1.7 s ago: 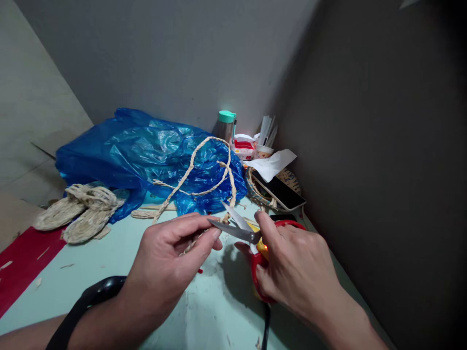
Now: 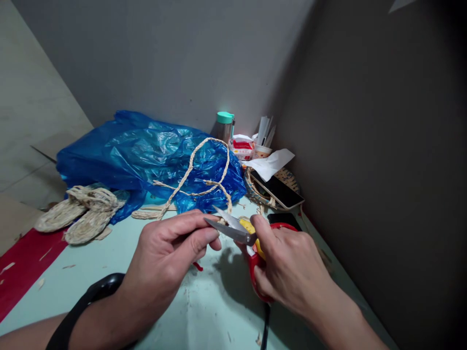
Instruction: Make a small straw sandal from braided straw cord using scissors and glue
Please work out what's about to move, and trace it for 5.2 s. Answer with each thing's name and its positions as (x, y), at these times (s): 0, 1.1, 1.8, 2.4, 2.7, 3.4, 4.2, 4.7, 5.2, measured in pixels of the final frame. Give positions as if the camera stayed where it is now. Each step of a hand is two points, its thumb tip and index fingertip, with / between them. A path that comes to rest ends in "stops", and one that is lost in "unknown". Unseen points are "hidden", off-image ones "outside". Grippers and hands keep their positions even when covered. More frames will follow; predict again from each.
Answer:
red-handled scissors: (252, 240) (284, 222) (296, 223) (273, 226) (252, 236) (258, 229) (281, 221) (280, 224) (293, 216)
left hand: (217, 229)/(222, 241) (228, 246)/(232, 255) (227, 243)/(238, 237) (224, 225)/(227, 234) (218, 221)/(225, 222) (218, 221)/(225, 223) (240, 247)/(232, 262) (244, 251)/(247, 260) (234, 237)/(235, 256)
right hand: (264, 250)/(253, 241) (252, 227)/(256, 215) (252, 226)/(262, 219) (244, 232)/(256, 224) (245, 247)/(249, 235) (264, 238)/(250, 215) (243, 226)/(252, 221) (242, 230)/(244, 213) (261, 211)/(261, 206)

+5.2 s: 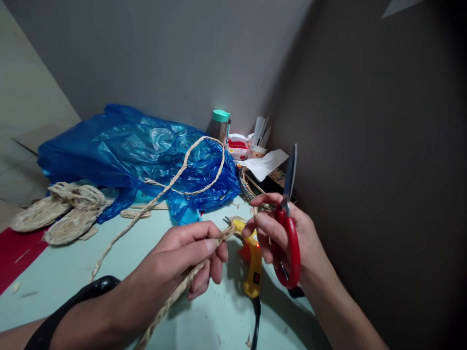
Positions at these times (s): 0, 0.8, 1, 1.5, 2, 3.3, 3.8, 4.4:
red-handled scissors: (285, 216) (284, 288) (297, 341) outside outside outside hidden outside
long braided straw cord: (158, 198) (134, 205) (127, 223) hidden hidden hidden hidden outside
left hand: (226, 237)/(226, 257) (221, 237)/(228, 260) (245, 280)/(250, 309) outside outside unknown
right hand: (253, 211)/(254, 206) (245, 301)/(247, 259) outside/(258, 293) outside unknown

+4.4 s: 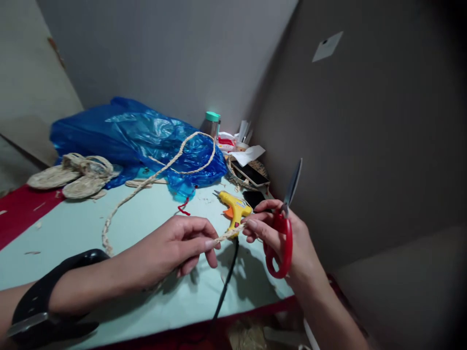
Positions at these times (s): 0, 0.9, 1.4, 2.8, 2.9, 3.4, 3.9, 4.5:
red-handled scissors: (283, 219) hidden hidden (282, 250) (268, 274) (303, 243) (307, 230) (303, 236)
long braided straw cord: (139, 189) (132, 184) (131, 182) (127, 182) (129, 182) (138, 176) stops
left hand: (222, 240)/(220, 252) (200, 212)/(200, 220) (202, 221)/(197, 227) (208, 254)/(207, 266) (201, 260)/(212, 274) (205, 199)/(203, 203) (242, 228)/(232, 225) (232, 210)/(223, 214)

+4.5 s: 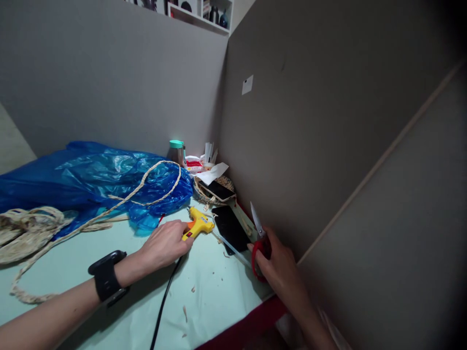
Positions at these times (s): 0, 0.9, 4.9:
red-handled scissors: (262, 243) (252, 230) hidden
yellow hot glue gun: (198, 224) (179, 211) (172, 212)
left hand: (194, 233)/(188, 240) (215, 221)/(216, 214) (106, 224)/(107, 231)
right hand: (256, 243)/(256, 229) (248, 233)/(247, 220) unknown

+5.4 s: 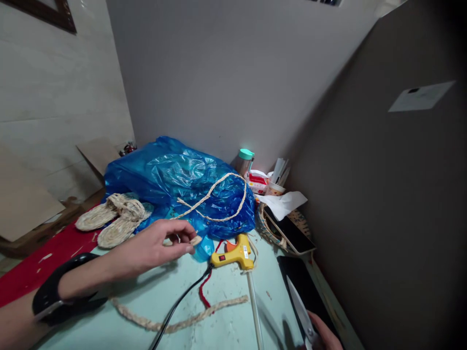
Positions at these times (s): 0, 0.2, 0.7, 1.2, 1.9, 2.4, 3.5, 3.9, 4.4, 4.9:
red-handled scissors: hidden hidden (302, 348) (306, 306) (280, 317) (280, 287) (295, 296) (301, 299) stops
small coiled straw sole: (187, 240) (198, 248) (213, 261) (220, 250) (262, 330) (280, 278) (224, 287) (219, 285) (216, 298) (235, 294)
left hand: (197, 244)/(195, 246) (210, 240)/(214, 246) (222, 254)/(221, 265) (230, 250)/(226, 254) (281, 347)/(277, 346) (292, 286)/(296, 290) (230, 285)/(233, 282) (223, 282)/(223, 268) (218, 297)/(226, 279) (214, 309)/(239, 304)

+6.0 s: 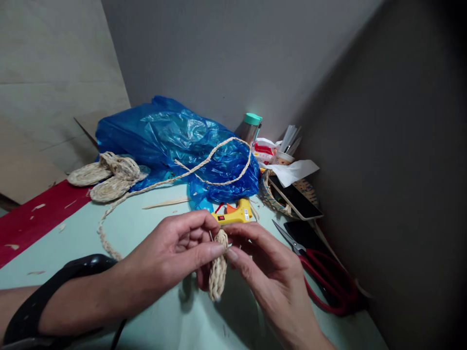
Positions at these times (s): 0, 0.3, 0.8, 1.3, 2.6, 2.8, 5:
long braided straw cord: (147, 190) (147, 190) (147, 190) (147, 190) (179, 148) (180, 147) (181, 164)
small coiled straw sole: (218, 265) (209, 241) (175, 193) (135, 177) (172, 176) (179, 146) (165, 115)
left hand: (231, 244)/(223, 249) (217, 223)/(213, 227) (179, 177)/(176, 175) (136, 165)/(135, 165) (171, 161)/(175, 163) (178, 134)/(180, 135) (168, 93)/(178, 94)
right hand: (228, 249)/(222, 234) (253, 232)/(248, 210) (278, 220)/(269, 235) (243, 211)/(242, 218) (263, 164)/(259, 176) (269, 166)/(265, 178) (257, 230)/(250, 236)

